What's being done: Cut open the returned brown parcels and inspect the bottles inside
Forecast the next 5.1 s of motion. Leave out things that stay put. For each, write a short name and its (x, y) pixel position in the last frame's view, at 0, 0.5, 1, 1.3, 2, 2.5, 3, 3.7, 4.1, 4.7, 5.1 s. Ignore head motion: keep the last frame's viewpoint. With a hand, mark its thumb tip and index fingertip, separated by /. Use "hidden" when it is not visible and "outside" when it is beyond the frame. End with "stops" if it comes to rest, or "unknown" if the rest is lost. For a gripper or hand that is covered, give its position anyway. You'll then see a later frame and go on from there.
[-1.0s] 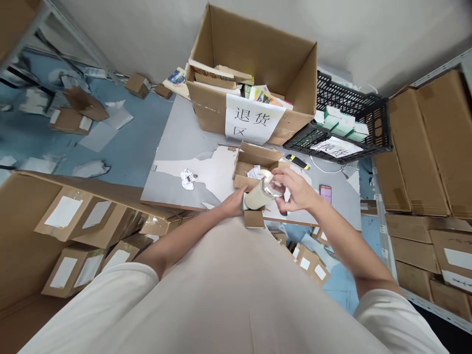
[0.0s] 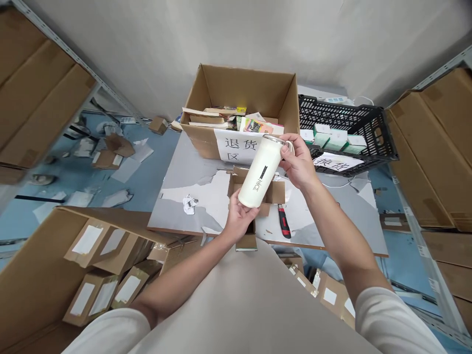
cream white bottle: (261, 171) (272, 175) (264, 177) (257, 180) (249, 193) (258, 216) (248, 226) (247, 226) (246, 227) hidden hidden
left hand: (255, 209)/(246, 188) (257, 207)/(251, 192) (238, 205)/(249, 198) (245, 217)/(237, 194) (225, 209)/(251, 221) (247, 245)/(246, 216) (249, 239)/(246, 215) (236, 236)/(241, 214) (239, 237)/(248, 227) (249, 239)/(245, 213) (248, 240)/(246, 217)
right hand: (283, 148)/(278, 139) (297, 151)/(284, 140) (287, 156)/(278, 142) (276, 162)/(271, 146) (257, 182)/(261, 161) (271, 217)/(284, 200) (244, 236)/(248, 225) (267, 237)/(266, 219) (258, 234)/(256, 219) (253, 228)/(251, 215) (249, 219)/(245, 213)

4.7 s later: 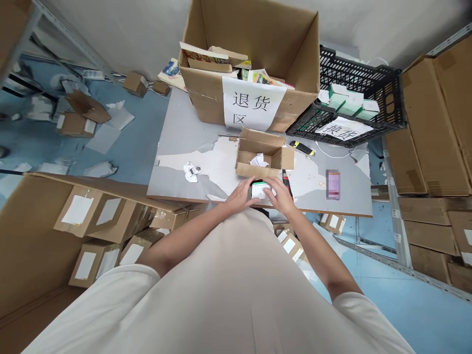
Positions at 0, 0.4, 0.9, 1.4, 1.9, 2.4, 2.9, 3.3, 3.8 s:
green and white product box: (260, 191) (258, 190) (257, 190) (256, 188) (278, 180) (459, 83) (387, 108) (382, 109) (382, 98)
left hand: (260, 201)/(255, 177) (259, 203)/(256, 181) (253, 201)/(254, 181) (247, 195)/(253, 179) (245, 198)/(242, 172) (241, 186)/(237, 171) (242, 194)/(237, 184) (248, 192)/(244, 183) (228, 168)/(228, 162)
right hand: (266, 190)/(264, 178) (260, 183)/(255, 178) (256, 204)/(254, 188) (248, 203)/(251, 190) (272, 197)/(278, 184) (454, 88)/outside (372, 115)/(385, 113) (367, 117)/(374, 116) (308, 175)/(306, 171)

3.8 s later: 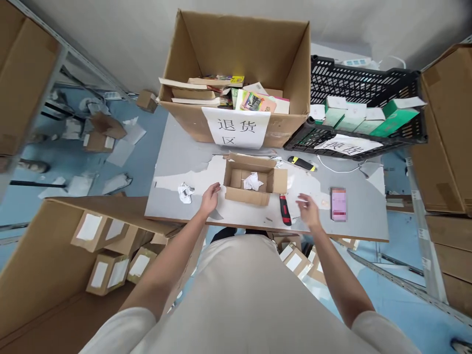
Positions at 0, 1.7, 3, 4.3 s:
opened brown shipping box: (251, 180) (238, 206) (252, 203) (319, 312)
crumpled printed paper: (185, 193) (185, 193) (182, 191) (265, 202)
right hand: (302, 200)/(301, 194) (250, 218)/(263, 198) (268, 228)/(277, 212) (315, 339)/(330, 346)

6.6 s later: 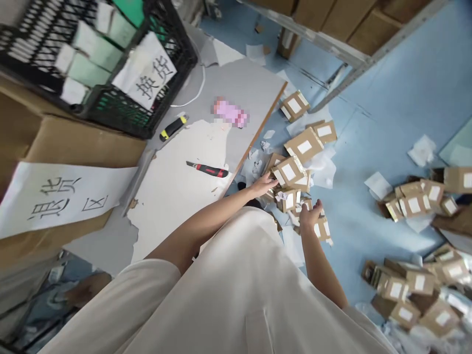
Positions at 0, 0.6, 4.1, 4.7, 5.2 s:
bulky taped brown parcel: (144, 353) (144, 353) (197, 274) (202, 266) (202, 266)
left hand: (278, 181)/(275, 174) (156, 274)/(154, 268) (200, 301)/(206, 295) (222, 336)/(230, 341) unknown
right hand: (304, 203)/(317, 199) (163, 200)/(162, 194) (181, 311)/(176, 311) (204, 323)/(199, 320) (208, 329)/(201, 330)

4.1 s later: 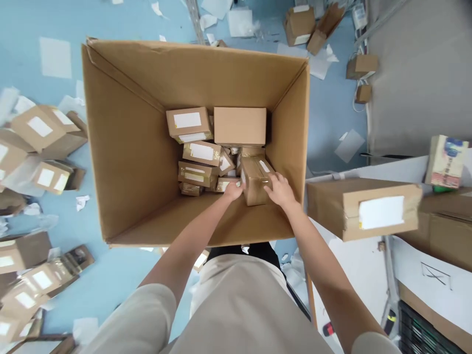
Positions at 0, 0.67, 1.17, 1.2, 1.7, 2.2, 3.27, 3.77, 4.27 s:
taped brown parcel with white labels: (189, 124) (190, 124) (191, 136) (189, 137) (223, 198) (358, 270) (356, 242) stops
left hand: (244, 181)/(237, 178) (178, 134)/(162, 129) unknown
right hand: (267, 187)/(268, 174) (210, 137)/(215, 128) (204, 140)/(207, 128) (204, 141)/(207, 127) (279, 228)/(295, 193) (436, 332)/(423, 299) (380, 268)/(444, 263) (221, 166)/(223, 162) (210, 164)/(216, 154)

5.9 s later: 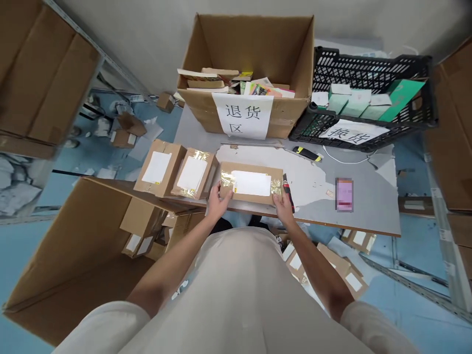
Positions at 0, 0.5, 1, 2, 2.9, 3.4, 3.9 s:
left hand: (231, 192)/(223, 181) (233, 193)/(224, 178) (231, 196)/(227, 182) (225, 182)/(228, 178) (225, 185)/(227, 183) (228, 176)/(229, 173) (227, 192)/(228, 183)
right hand: (272, 195)/(278, 182) (270, 192)/(275, 183) (264, 201)/(271, 190) unknown

